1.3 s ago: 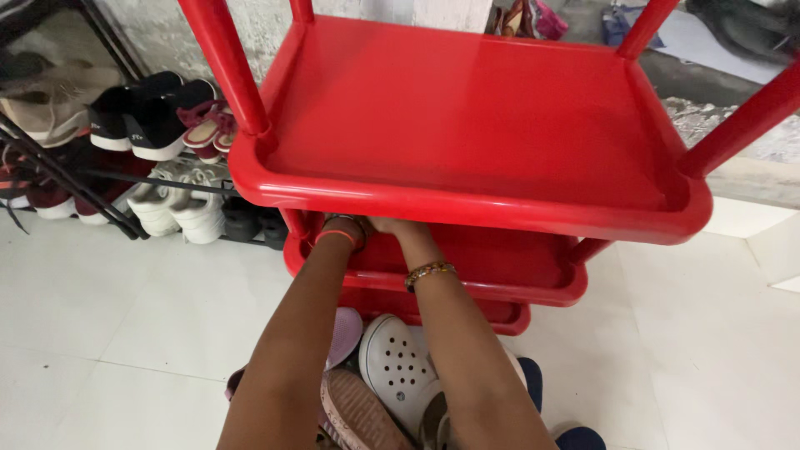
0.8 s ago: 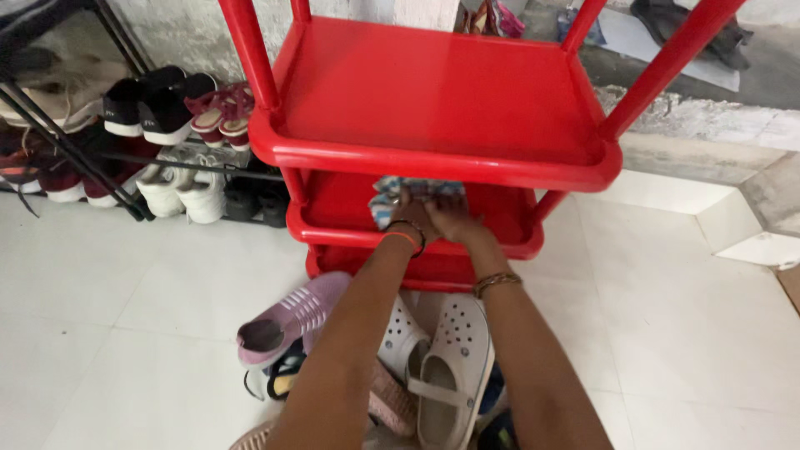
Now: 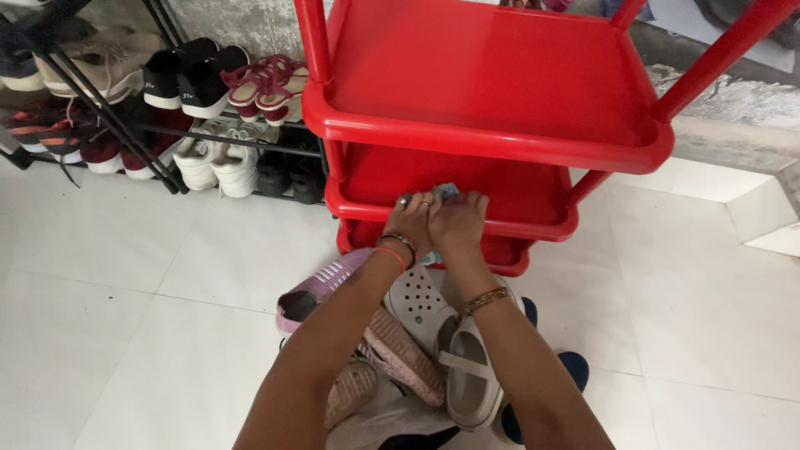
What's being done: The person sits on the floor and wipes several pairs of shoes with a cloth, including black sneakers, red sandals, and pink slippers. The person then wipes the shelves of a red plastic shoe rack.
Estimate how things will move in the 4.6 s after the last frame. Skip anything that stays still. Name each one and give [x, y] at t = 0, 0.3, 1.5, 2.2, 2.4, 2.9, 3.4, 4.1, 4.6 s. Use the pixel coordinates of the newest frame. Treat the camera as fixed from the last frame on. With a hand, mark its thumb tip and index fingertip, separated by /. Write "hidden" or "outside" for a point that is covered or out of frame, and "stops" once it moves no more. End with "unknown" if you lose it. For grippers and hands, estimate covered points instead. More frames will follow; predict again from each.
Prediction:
blue and white striped cloth: [441, 200] [371, 188] [494, 214] [387, 183] [369, 235] [419, 214] [486, 221] [457, 266] [470, 254]
left hand: [438, 230]/[437, 193] [365, 225]/[371, 195] [507, 184]/[502, 164] [388, 170]/[387, 160] [373, 199]/[369, 191] [422, 220]/[424, 196] [504, 241]/[510, 209] [439, 282]/[451, 269] [445, 270]/[445, 246]
right hand: [436, 198]/[455, 209] [369, 200]/[387, 197] [497, 179]/[503, 155] [391, 174]/[390, 159] [381, 177]/[376, 173] [432, 207]/[437, 196] [515, 234]/[526, 212] [464, 273]/[463, 261] [451, 254]/[481, 242]

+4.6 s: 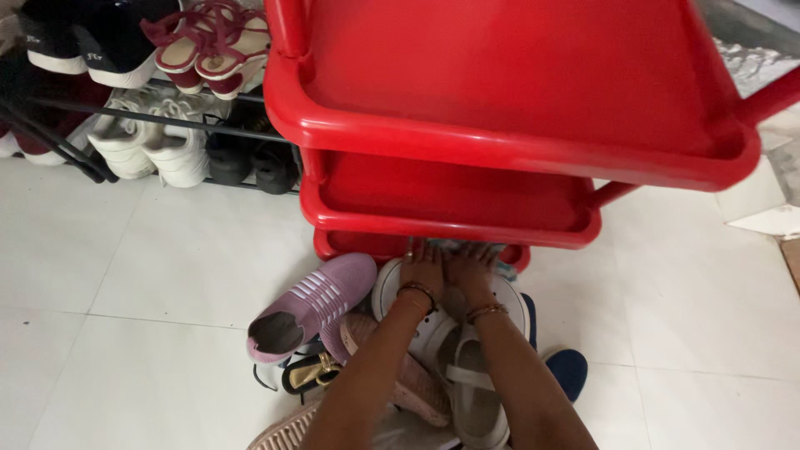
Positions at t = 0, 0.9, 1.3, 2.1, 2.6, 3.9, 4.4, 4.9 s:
blue and white striped cloth: [462, 251] hidden hidden [465, 250] [465, 298] [472, 355] [485, 347] [512, 343]
white clog with heel strap: [480, 369] [480, 369] [480, 369] [480, 369] [480, 369] [480, 369] [486, 399] [500, 374]
left hand: [437, 271]/[436, 243] [414, 222]/[409, 209] [371, 234]/[363, 223] [449, 284]/[448, 287] [463, 324]/[459, 319] [454, 355]/[466, 341] [463, 358]/[455, 332] [490, 347]/[483, 326]
right hand: [442, 250]/[473, 235] [406, 210]/[425, 193] [362, 216]/[370, 194] [466, 268]/[476, 246] [479, 307]/[479, 294] [501, 354]/[498, 324] [486, 374]/[510, 339] [506, 363]/[549, 331]

